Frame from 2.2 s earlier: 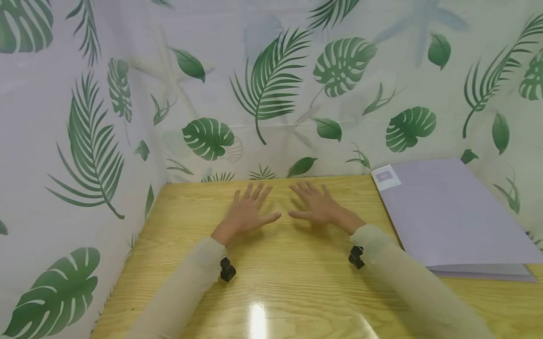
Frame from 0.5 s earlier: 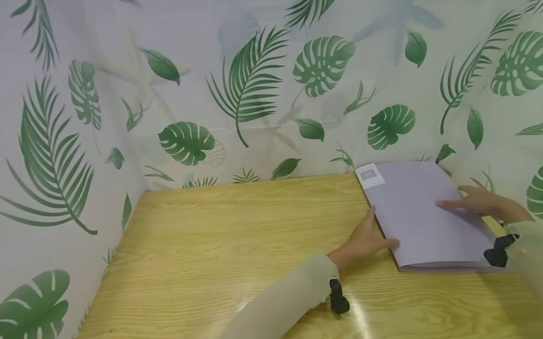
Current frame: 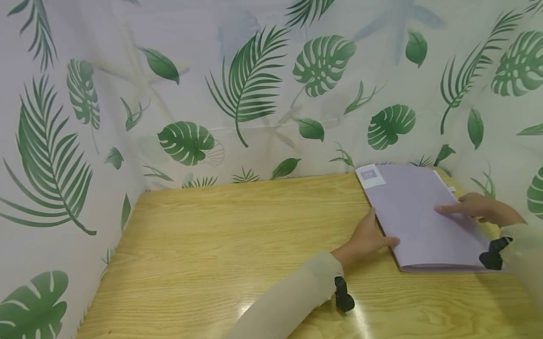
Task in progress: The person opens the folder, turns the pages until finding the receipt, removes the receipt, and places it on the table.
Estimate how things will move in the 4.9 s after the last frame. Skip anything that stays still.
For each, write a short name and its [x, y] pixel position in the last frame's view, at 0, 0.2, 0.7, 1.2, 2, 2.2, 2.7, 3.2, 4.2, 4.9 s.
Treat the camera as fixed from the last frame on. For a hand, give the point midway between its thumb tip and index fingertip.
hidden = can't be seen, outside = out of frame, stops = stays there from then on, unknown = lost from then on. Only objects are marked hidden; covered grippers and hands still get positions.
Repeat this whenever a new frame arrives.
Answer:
lavender folder: [423, 216] [423, 216] [408, 219] [375, 215] [297, 213] [288, 215] [281, 219] stops
left hand: [385, 216] [385, 216] [371, 218] [336, 216] [266, 211] [259, 211] [251, 215] [250, 217] [269, 228] [295, 247]

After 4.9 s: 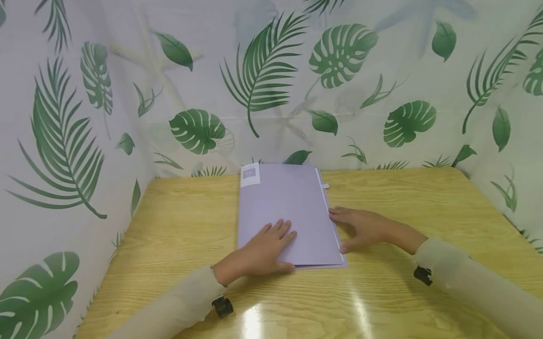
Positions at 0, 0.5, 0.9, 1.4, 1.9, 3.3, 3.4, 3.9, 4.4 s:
lavender folder: [288, 215] [287, 214] [286, 212] [282, 206] [265, 205] [241, 219] stops
left hand: [302, 242] [305, 242] [310, 238] [311, 217] [280, 192] [186, 218] [190, 220] [199, 231] [204, 234]

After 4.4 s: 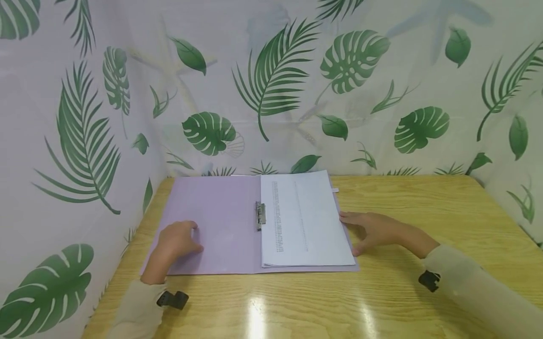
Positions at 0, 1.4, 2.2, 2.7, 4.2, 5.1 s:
left hand: [213, 234] [250, 205] [290, 235] [290, 240] unknown
right hand: [347, 230] [342, 215] [333, 193] [329, 183] [327, 184] [332, 185]

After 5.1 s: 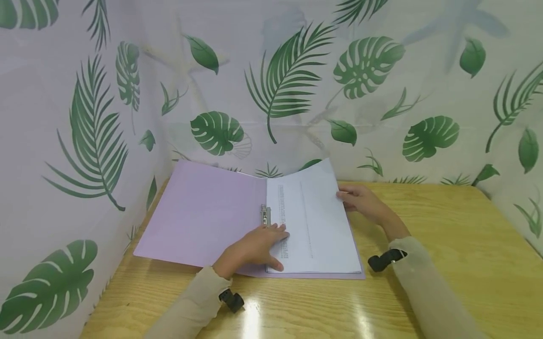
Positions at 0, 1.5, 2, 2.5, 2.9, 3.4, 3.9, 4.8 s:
white sheet with a narrow printed strip: [308, 219] [299, 219] [289, 218] [279, 218] [273, 219] [265, 216] stops
left hand: [293, 244] [291, 238] [284, 197] [296, 220] [294, 224] [294, 228] [297, 230] [300, 233]
right hand: [338, 190] [309, 207] [302, 207] [299, 209] [296, 211] [304, 202] [324, 186] [339, 184]

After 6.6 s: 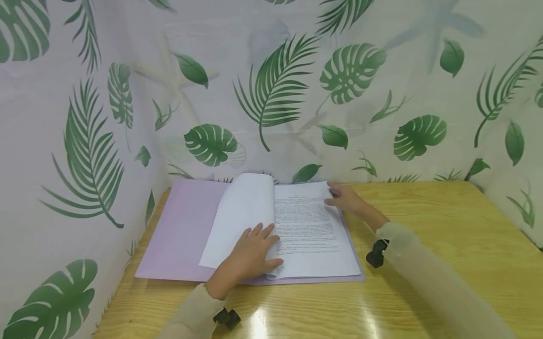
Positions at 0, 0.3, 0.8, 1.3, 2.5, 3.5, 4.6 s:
white sheet with a narrow printed strip: [243, 222] [242, 223] [241, 227] [240, 223] [226, 226] stops
white sheet with dense paragraphs: [309, 228] [308, 228] [308, 229] [309, 227] [310, 224] [294, 222] [274, 224]
left hand: [289, 243] [287, 245] [289, 246] [287, 245] [293, 256] [285, 248] [267, 225]
right hand: [331, 190] [329, 187] [334, 193] [333, 193] [332, 195] [306, 212] [294, 219]

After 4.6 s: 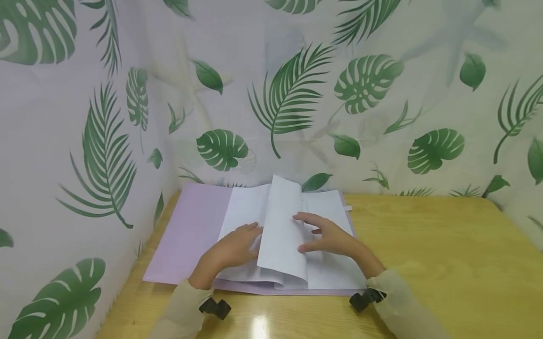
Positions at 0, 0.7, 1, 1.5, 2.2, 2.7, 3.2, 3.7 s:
white sheet with dense paragraphs: [283, 232] [279, 231] [271, 234] [263, 232] [252, 230] [247, 232] stops
left hand: [275, 233] [297, 240] [299, 243] [297, 242] [291, 237] [293, 248] stops
right hand: [302, 228] [302, 228] [299, 229] [307, 219] [338, 197] [339, 201] stops

